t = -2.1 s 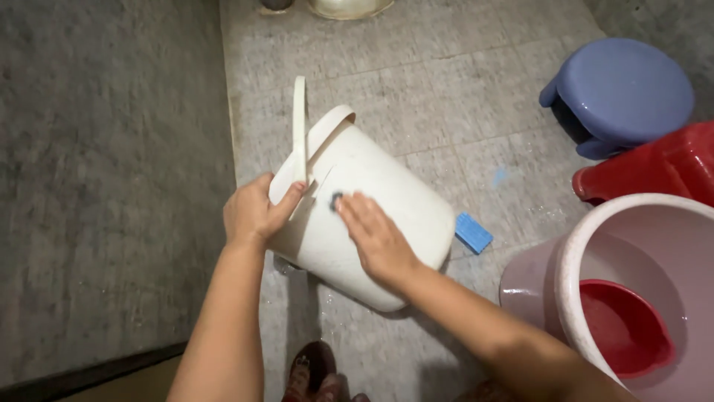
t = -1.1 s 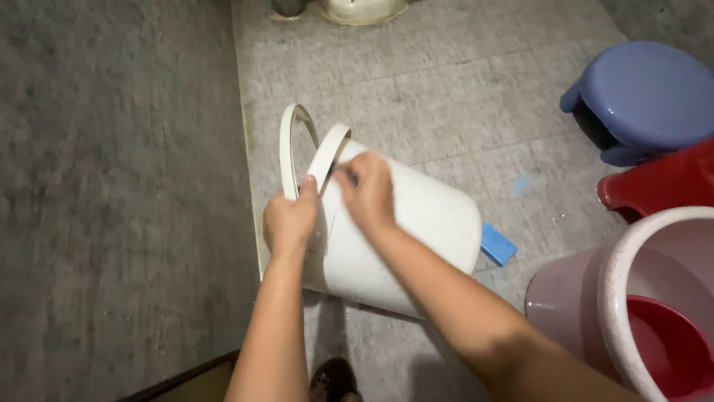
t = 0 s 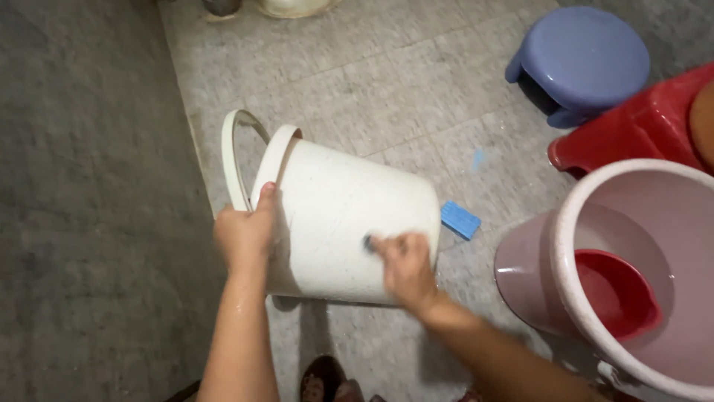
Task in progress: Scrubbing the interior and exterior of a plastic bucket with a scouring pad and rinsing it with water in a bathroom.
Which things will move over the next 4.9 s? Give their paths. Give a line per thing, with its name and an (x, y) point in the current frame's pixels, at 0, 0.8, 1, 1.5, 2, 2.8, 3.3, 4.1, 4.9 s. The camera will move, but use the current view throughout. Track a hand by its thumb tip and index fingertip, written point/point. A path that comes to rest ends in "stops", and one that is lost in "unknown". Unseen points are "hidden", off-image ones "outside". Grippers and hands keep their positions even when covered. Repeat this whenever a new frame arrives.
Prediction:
white plastic bucket: (346, 221) (342, 233) (349, 229) (336, 243) (349, 194) (352, 189) (345, 216) (344, 190) (345, 199)
dark scouring pad: (370, 242) (297, 226) (279, 222) (382, 191) (419, 134) (295, 162) (391, 145) hidden (287, 156)
left hand: (270, 187)/(249, 214) (270, 250)/(266, 259) (270, 251)/(269, 259) (277, 205)/(243, 189) (305, 215)/(275, 200) (294, 224)/(267, 197) (298, 217)/(261, 187) (269, 182)/(247, 162) (271, 186)/(249, 166)
right hand: (384, 243)/(378, 234) (359, 162)/(365, 162) (301, 205)/(301, 204) (384, 195)/(386, 190) (415, 141)/(418, 134) (318, 162)/(316, 156) (396, 145)/(393, 139) (304, 236)/(295, 228) (293, 163)/(299, 166)

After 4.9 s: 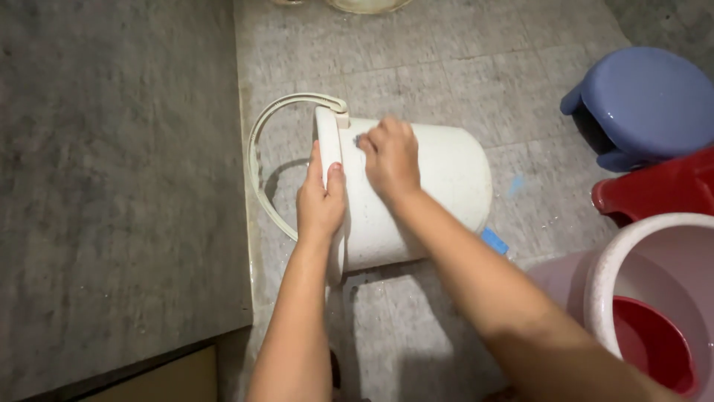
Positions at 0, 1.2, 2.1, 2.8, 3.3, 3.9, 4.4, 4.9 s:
white plastic bucket: (402, 195) (401, 197) (405, 189) (403, 182) (401, 177) (401, 173) (406, 179) (406, 194)
dark scouring pad: (359, 141) (365, 124) (363, 212) (356, 198) (355, 219) (367, 212) hidden hidden
left hand: (336, 167)/(317, 143) (339, 165)/(322, 141) (338, 154)/(323, 133) (333, 125)/(318, 112) (334, 111)/(322, 99) (335, 113)/(323, 98) (334, 127)/(324, 111) (337, 149)/(327, 131)
right hand: (362, 149)/(368, 154) (365, 127)/(370, 130) (367, 211)/(365, 205) (361, 202)/(359, 193) (362, 221)/(356, 213) (380, 211)/(378, 208) (362, 143)/(357, 127) (368, 128)/(364, 123)

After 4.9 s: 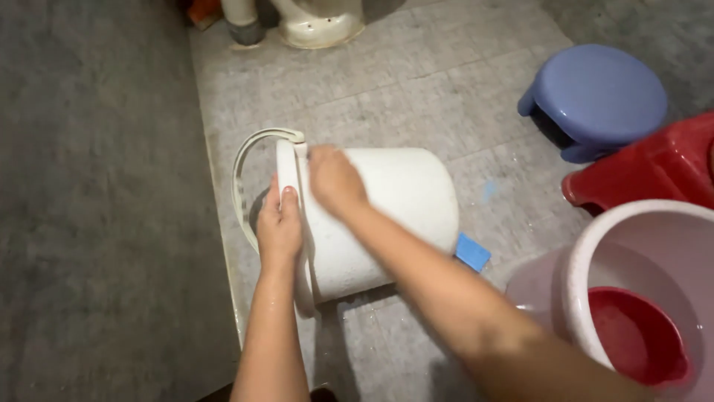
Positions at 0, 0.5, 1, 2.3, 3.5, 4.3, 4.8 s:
white plastic bucket: (370, 221) (352, 227) (342, 190) (330, 177) stops
dark scouring pad: hidden hidden (435, 150) hidden outside (336, 34) (408, 74)
red plastic mug: (636, 337) (636, 337) (636, 337) (604, 322) outside hidden hidden
left hand: (290, 191)/(279, 174) (313, 232)/(292, 207) (263, 242)/(260, 238) (387, 231)/(405, 244) (385, 133)/(354, 28) unknown
right hand: (321, 164)/(318, 158) (444, 197)/(436, 193) (398, 178)/(437, 137) (660, 313)/(660, 330) outside (349, 8)/(321, 16) outside

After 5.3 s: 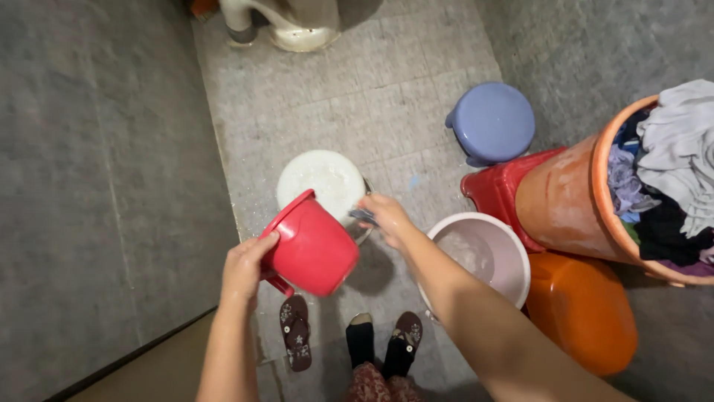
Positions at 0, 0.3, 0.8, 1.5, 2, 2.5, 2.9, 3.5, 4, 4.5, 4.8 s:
dark scouring pad: (364, 216) (462, 269) (494, 265) (489, 282) (361, 212) (346, 217) (314, 195) (378, 243) (399, 206) (419, 169) (378, 212)
red plastic mug: (312, 246) (389, 239) (448, 259) (449, 253) (374, 281) (257, 337) (290, 335) (305, 261) (323, 190) (342, 164) (289, 273)
left hand: (273, 234)/(281, 245) (368, 234)/(371, 244) (431, 247)/(431, 257) (449, 273)/(441, 271) (393, 294)/(369, 288) (272, 365)/(239, 359) (307, 341)/(271, 324) (291, 325)/(274, 289) (298, 204)/(299, 207) (297, 217)/(257, 138) (269, 301)/(232, 261)
right hand: (367, 197)/(361, 205) (461, 258)/(459, 255) (489, 258)/(491, 256) (489, 269)/(489, 262) (365, 217)/(361, 202) (339, 195)/(335, 205) (310, 205)/(300, 190) (346, 242)/(353, 250) (312, 234)/(329, 225) (395, 144)/(396, 151) (350, 193)/(345, 204)

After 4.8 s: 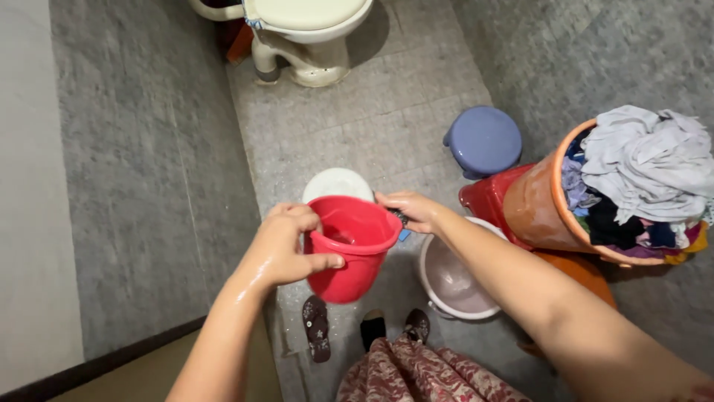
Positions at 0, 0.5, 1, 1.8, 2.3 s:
dark scouring pad: (397, 217) (376, 206) (359, 197) (379, 240) (384, 252)
red plastic mug: (348, 246) (352, 237) (273, 259) (400, 285) (462, 251)
left hand: (337, 263)/(312, 238) (299, 179)/(321, 205) (275, 265)/(254, 270) (397, 298)/(386, 274) (388, 305)/(377, 294)
right hand: (377, 201)/(374, 209) (332, 204)/(334, 203) (359, 207)/(349, 195) (427, 293)/(428, 282) (471, 261)/(469, 258)

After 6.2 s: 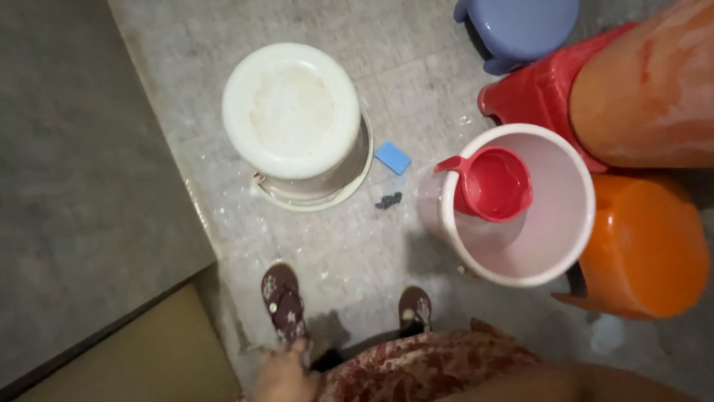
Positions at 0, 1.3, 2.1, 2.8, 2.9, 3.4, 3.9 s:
blue soap bar: (393, 157) (395, 162) (263, 128) (279, 145) (279, 145) (308, 157) (295, 120)
right hand: (347, 390)/(336, 384) (382, 177)/(389, 155) (259, 164)/(236, 139) (282, 185)/(259, 156) (282, 187)/(259, 158) (314, 189)/(297, 156) (294, 152)/(287, 118)

